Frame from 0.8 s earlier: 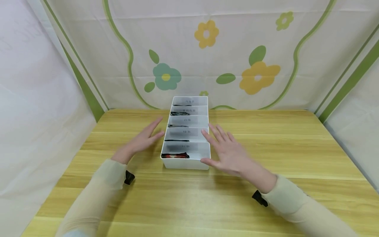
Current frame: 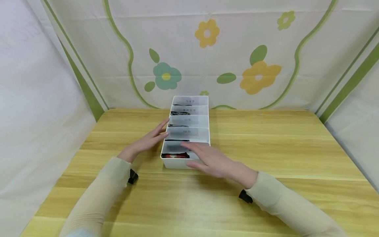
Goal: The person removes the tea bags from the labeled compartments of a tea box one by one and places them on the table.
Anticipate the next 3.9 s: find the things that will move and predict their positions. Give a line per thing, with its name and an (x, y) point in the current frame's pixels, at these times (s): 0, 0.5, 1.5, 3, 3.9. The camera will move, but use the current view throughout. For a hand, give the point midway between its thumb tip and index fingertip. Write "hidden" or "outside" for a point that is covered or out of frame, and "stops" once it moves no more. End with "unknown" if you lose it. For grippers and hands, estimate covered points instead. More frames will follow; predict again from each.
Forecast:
red and black tea bag: hidden hidden (173, 153) (178, 150) (214, 133)
right hand: (183, 155) (181, 157) (182, 157) (187, 148) (226, 126)

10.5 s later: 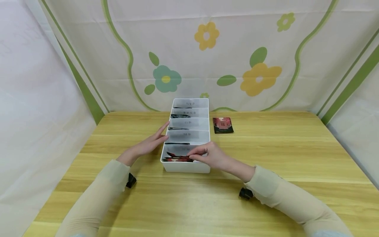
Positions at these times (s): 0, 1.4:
red and black tea bag: (179, 156) (197, 139)
right hand: (188, 159) (209, 130)

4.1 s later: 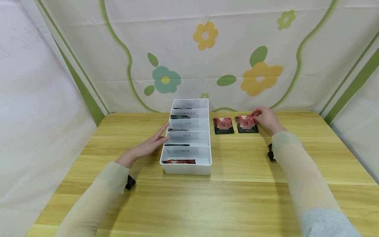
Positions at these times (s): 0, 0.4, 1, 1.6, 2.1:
right hand: (254, 116) (255, 116) (254, 116) (242, 123) (223, 136)

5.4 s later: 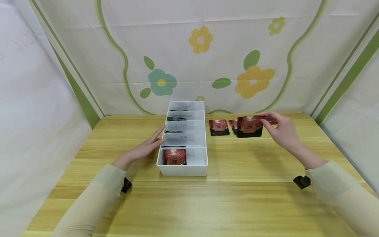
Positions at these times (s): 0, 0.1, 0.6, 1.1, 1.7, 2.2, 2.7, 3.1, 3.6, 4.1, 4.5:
red and black tea bag: (249, 126) (253, 125) (265, 123) (266, 126) (263, 125) (260, 126) stops
right hand: (262, 118) (265, 117) (274, 115) (273, 117) (269, 118) (269, 116) (265, 116) (258, 118) (237, 129) (205, 148) (188, 155)

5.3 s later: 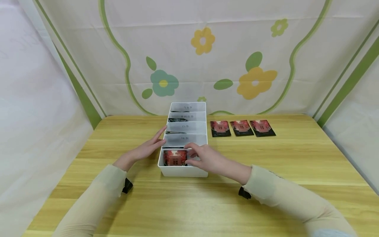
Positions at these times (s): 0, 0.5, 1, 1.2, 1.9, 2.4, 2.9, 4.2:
red and black tea bag: (175, 158) (174, 161) (174, 161) (175, 160) (196, 141) (238, 132) (271, 131) (290, 136)
right hand: (185, 158) (180, 161) (180, 163) (181, 161) (208, 137) (250, 126) (282, 122) (296, 128)

